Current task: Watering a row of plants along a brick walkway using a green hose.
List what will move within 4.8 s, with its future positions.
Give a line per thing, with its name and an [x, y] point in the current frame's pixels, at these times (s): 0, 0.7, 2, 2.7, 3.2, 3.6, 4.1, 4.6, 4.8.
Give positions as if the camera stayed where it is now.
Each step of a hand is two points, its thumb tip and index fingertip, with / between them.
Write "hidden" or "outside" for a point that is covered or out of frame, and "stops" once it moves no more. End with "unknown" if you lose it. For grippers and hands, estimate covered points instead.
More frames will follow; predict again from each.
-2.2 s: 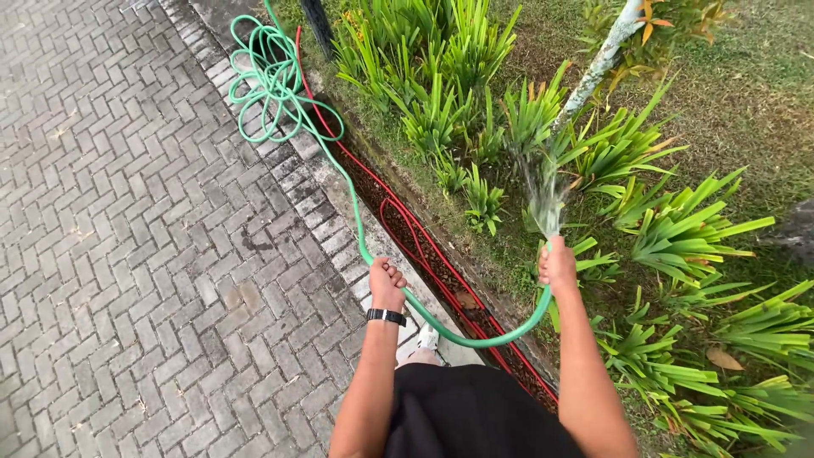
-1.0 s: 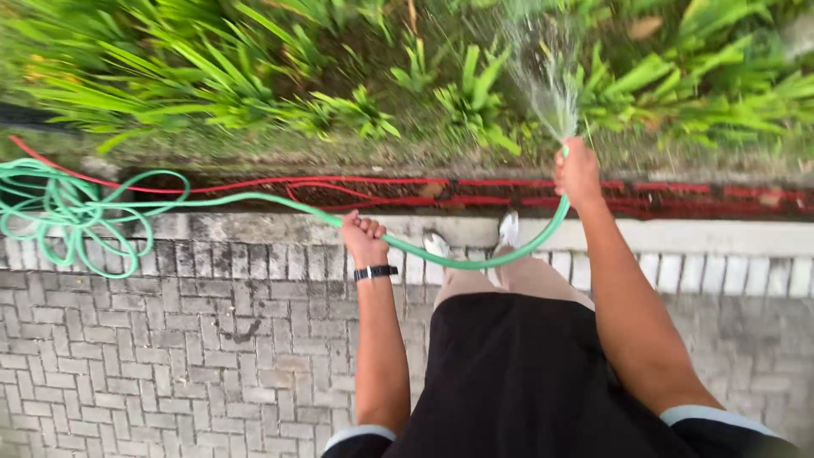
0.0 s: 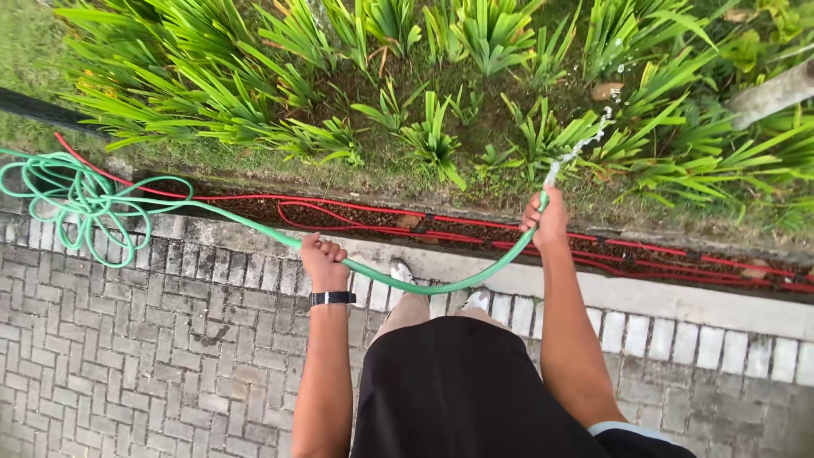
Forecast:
green garden hose: [435, 290] [349, 251] [368, 241] [391, 242] [390, 243] [380, 248] [366, 238] [381, 232] [390, 249]
left hand: [317, 233]/[316, 247] [245, 206]/[246, 217] [285, 173]/[285, 184] [304, 181]/[302, 193] [300, 182]/[300, 195] [284, 188]/[285, 198] [269, 206]/[272, 217] [286, 197]/[288, 208] [302, 186]/[302, 197]
right hand: [549, 184]/[538, 204] [484, 154]/[470, 172] [443, 134]/[438, 163] [461, 131]/[457, 157] [441, 126]/[442, 155] [392, 132]/[401, 157] [358, 108]/[368, 136] [403, 93]/[407, 121] [408, 130]/[416, 154]

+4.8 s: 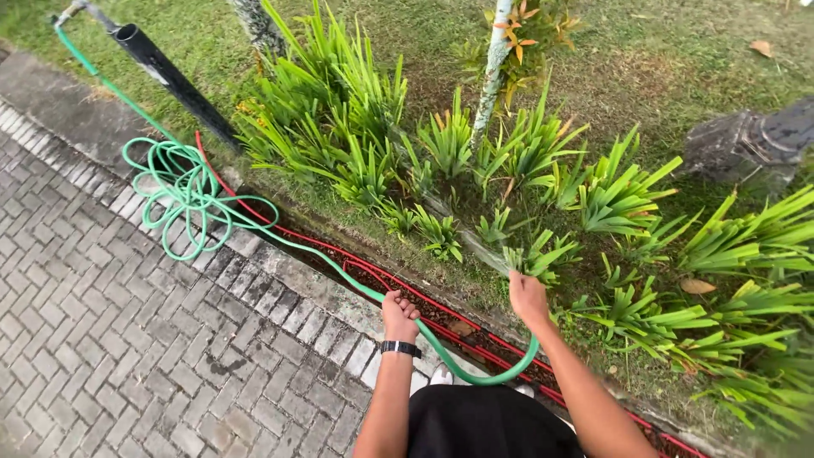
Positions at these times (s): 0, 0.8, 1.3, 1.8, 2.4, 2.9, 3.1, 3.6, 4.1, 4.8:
green garden hose: [476, 380] [531, 441] outside outside [517, 422] [509, 431] [525, 437] [542, 436] [546, 447] [490, 420]
left hand: [397, 290]/[395, 301] [445, 316]/[441, 327] [504, 328]/[498, 340] [488, 322]/[483, 334] [378, 344]/[378, 360] [379, 358]/[380, 373] [414, 356]/[413, 369] [424, 350]/[425, 365] [438, 359]/[440, 372] [374, 348]/[372, 364]
right hand: [518, 269]/[516, 291] [627, 355]/[617, 379] [667, 391]/[656, 421] [646, 366]/[639, 391] [569, 311]/[566, 330] [537, 293]/[538, 313] [549, 296]/[548, 316] [587, 296]/[585, 318] [579, 303]/[575, 323] [532, 285]/[531, 302]

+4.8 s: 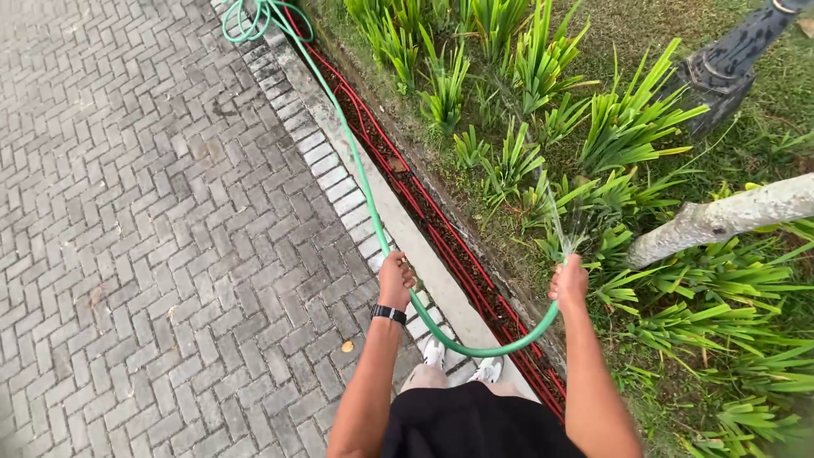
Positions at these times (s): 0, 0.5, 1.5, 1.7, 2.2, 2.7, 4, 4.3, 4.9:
green garden hose: [478, 352] [449, 326] [463, 312] [464, 320] [477, 346] [504, 389] [499, 397] [500, 395] [491, 399]
left hand: [400, 253]/[394, 265] [397, 231]/[389, 241] [406, 213]/[399, 224] [402, 227]/[396, 237] [410, 259]/[404, 273] [446, 302]/[441, 312] [437, 296]/[429, 308] [429, 297]/[422, 308] [425, 294]/[418, 306]
right hand: [571, 256]/[561, 271] [560, 242]/[543, 259] [534, 216]/[521, 236] [527, 218]/[516, 237] [538, 228]/[527, 249] [567, 258]/[554, 276] [570, 283]/[565, 302] [609, 293]/[593, 313] [570, 301]/[563, 318]

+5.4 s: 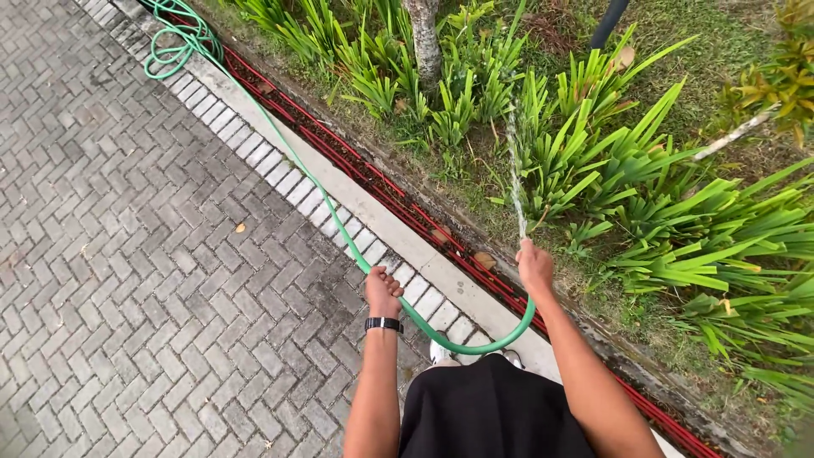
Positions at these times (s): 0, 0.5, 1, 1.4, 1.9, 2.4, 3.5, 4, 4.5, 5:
green garden hose: [468, 350] [470, 352] [469, 353] [468, 359] [466, 361] [467, 357] [461, 343] [461, 345] [486, 348] [511, 341]
left hand: [383, 266]/[379, 276] [382, 269]/[379, 278] [385, 265]/[381, 276] [387, 265]/[384, 274] [389, 264]/[384, 276] [388, 262]/[384, 273] [387, 257]/[381, 268] [387, 262]/[383, 274] [404, 265]/[398, 279] [426, 262]/[422, 273]
right hand: [526, 240]/[517, 262] [544, 240]/[534, 260] [535, 248]/[527, 268] [519, 254]/[513, 277] [523, 257]/[517, 281] [533, 254]/[523, 273] [549, 233]/[539, 251] [522, 226]/[518, 246] [533, 223]/[530, 242] [568, 212]/[563, 230]

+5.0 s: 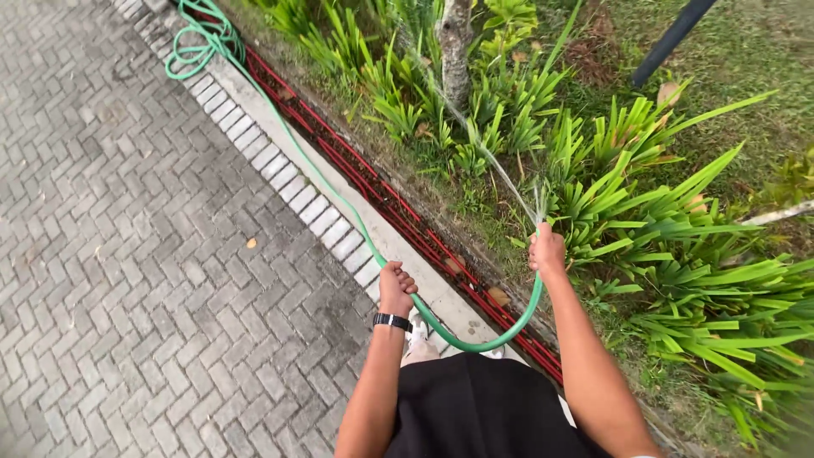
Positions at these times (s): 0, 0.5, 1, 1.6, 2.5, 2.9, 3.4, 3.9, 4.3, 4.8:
green garden hose: [473, 347] [448, 331] [427, 318] [425, 308] [442, 287] [434, 271] [427, 268] [417, 312] [397, 297] [377, 299]
left hand: [399, 262]/[393, 273] [378, 240]/[372, 250] [363, 227]/[357, 238] [362, 220]/[354, 231] [376, 204]/[369, 215] [368, 190]/[362, 199] [370, 186]/[363, 196] [394, 206]/[386, 212] [382, 194]/[373, 201] [353, 188]/[346, 194]
right hand: [541, 224]/[535, 242] [517, 219]/[509, 235] [490, 209]/[484, 224] [507, 199]/[497, 216] [533, 185]/[523, 200] [520, 172]/[509, 192] [520, 167]/[511, 186] [538, 244]/[522, 258] [545, 271]/[524, 280] [511, 259]/[488, 272]

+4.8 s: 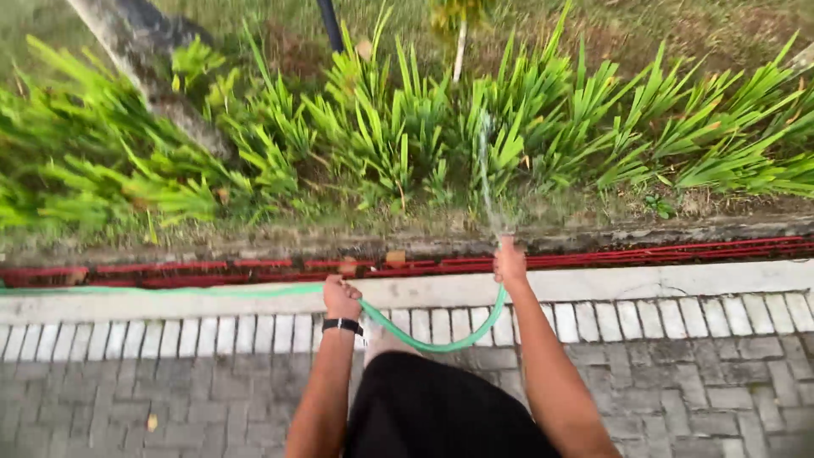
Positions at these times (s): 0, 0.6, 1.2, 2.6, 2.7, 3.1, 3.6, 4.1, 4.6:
green garden hose: [435, 349] [470, 336] [519, 303] [478, 240] [477, 234] [482, 232] [487, 221] [476, 190] [511, 214]
left hand: [338, 276]/[336, 286] [361, 261]/[361, 272] [418, 239]/[420, 244] [475, 128]/[467, 127] [464, 140]/[462, 121] [447, 156]/[449, 121] [437, 177]/[419, 170] [450, 190]/[471, 190] [387, 254]/[402, 253]
right hand: [508, 234]/[499, 257] [526, 223]/[519, 241] [544, 193]/[541, 214] [481, 176]/[486, 199] [483, 170]/[485, 191] [481, 168]/[485, 194] [493, 128]/[494, 153] [503, 123]/[512, 144] [570, 105]/[576, 122]

